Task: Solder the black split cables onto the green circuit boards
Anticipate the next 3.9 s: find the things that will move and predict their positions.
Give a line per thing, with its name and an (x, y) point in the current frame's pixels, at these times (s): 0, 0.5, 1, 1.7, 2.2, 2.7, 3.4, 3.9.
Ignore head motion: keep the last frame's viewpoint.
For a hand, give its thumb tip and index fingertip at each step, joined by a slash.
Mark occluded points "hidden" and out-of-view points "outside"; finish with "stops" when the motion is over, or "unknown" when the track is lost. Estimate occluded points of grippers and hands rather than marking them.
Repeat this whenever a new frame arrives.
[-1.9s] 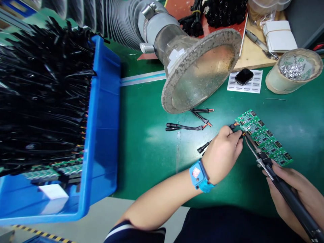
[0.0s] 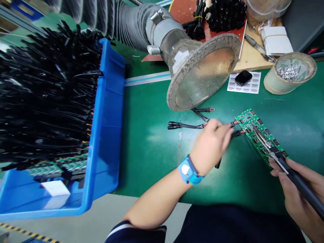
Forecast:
soldering iron: (294, 177) (295, 167) (310, 179) (306, 178) (303, 196) (292, 194) stops
black split cable: (187, 126) (203, 131) (248, 175) (245, 169) (241, 152) (245, 143) stops
left hand: (229, 132)/(227, 126) (217, 138)/(213, 132) (271, 177)/(258, 164) (253, 152)/(255, 154) (249, 154)/(248, 144) (246, 148)/(246, 138) stops
right hand: (277, 176)/(279, 162) (283, 180)/(291, 162) (265, 159)/(273, 141) (279, 165)/(289, 155) (290, 193)/(294, 188) (281, 191)/(288, 179) unknown

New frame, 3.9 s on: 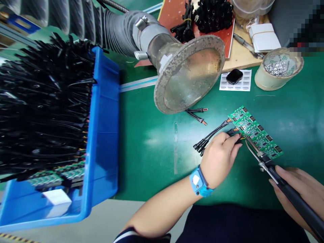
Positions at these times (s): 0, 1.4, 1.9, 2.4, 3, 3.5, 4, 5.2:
soldering iron: (287, 190) (289, 190) (285, 190) (294, 177) (296, 186) (291, 186) (287, 183) (291, 186)
black split cable: (238, 140) (238, 140) (238, 140) (239, 140) (241, 142) (238, 145) (237, 145) (235, 148)
left hand: (240, 145)/(239, 136) (241, 146)/(240, 135) (241, 146)/(239, 136) (241, 145)/(239, 136) (239, 144)/(243, 140) (241, 142)/(243, 145) (241, 142)/(242, 144) (244, 145)/(243, 147)
right hand: (276, 185)/(276, 173) (277, 191)/(278, 176) (274, 191)/(278, 180) (289, 189)/(292, 176) (292, 188)/(286, 178) (287, 190)/(285, 181) (284, 188)/(282, 175) (287, 191)/(284, 180)

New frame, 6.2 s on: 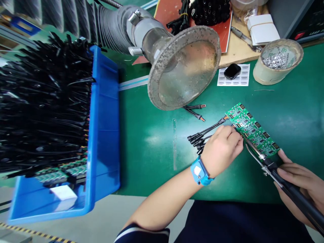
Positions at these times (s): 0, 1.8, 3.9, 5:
soldering iron: hidden (286, 185) (292, 169) (294, 168)
green circuit board panel: hidden (253, 130) (246, 124) (246, 124)
black split cable: (191, 112) (191, 112) (237, 168) (237, 149)
left hand: (242, 140)/(240, 141) (243, 141)/(240, 140) (259, 165)/(250, 153) (252, 154)/(251, 154)

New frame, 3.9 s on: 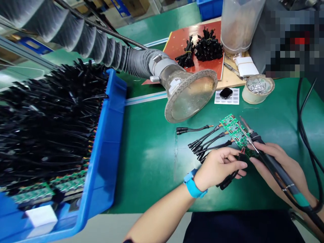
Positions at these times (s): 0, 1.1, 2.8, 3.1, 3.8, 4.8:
soldering iron: (276, 169) (277, 168) (279, 189) hidden hidden (276, 187)
black split cable: (234, 172) (232, 156) (236, 150) stops
left hand: (251, 167)/(243, 159) (245, 159)/(244, 159) (238, 155)/(237, 148) (237, 156)/(238, 148) (237, 156)/(237, 148) (236, 155)/(235, 145)
right hand: (252, 160)/(252, 144) (257, 162)/(260, 151) (272, 191)/(266, 185) unknown

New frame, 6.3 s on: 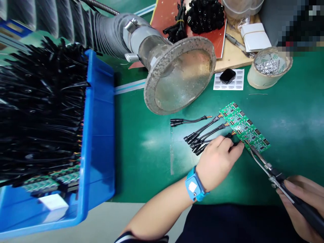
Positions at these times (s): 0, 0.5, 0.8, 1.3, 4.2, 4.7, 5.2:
soldering iron: (289, 191) (285, 193) (284, 192) (298, 185) (299, 186) (299, 180) (298, 173)
black split cable: (236, 144) (235, 144) (235, 144) (237, 143) (205, 161) (215, 153) (215, 153)
black split cable: (191, 121) (191, 121) (191, 121) (191, 121) (191, 121) (194, 120) (238, 174)
left hand: (235, 151)/(243, 144) (236, 152)/(242, 145) (236, 152)/(242, 143) (237, 151)/(242, 143) (242, 147)/(241, 146) (201, 120)/(200, 116) (259, 163)/(243, 156)
right hand: (284, 194)/(276, 190) (274, 190)/(268, 181) (274, 187)/(266, 180) (290, 190)/(288, 181) (294, 194)/(295, 185) unknown

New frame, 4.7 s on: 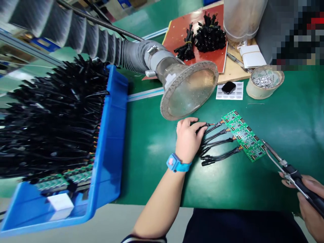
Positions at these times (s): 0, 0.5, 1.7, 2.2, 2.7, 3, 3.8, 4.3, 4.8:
soldering iron: (296, 184) (292, 174) (298, 176) (297, 205) (289, 212) (289, 213) (294, 209) (288, 207) (292, 208)
black split cable: (198, 126) (239, 176) (237, 151) (245, 161) (246, 160) stops
left hand: (205, 126)/(204, 122) (256, 164)/(242, 159) (243, 155)/(245, 150) (244, 168)/(246, 158) (245, 166)/(248, 158) (244, 166)/(248, 159) (245, 166)/(248, 158) stops

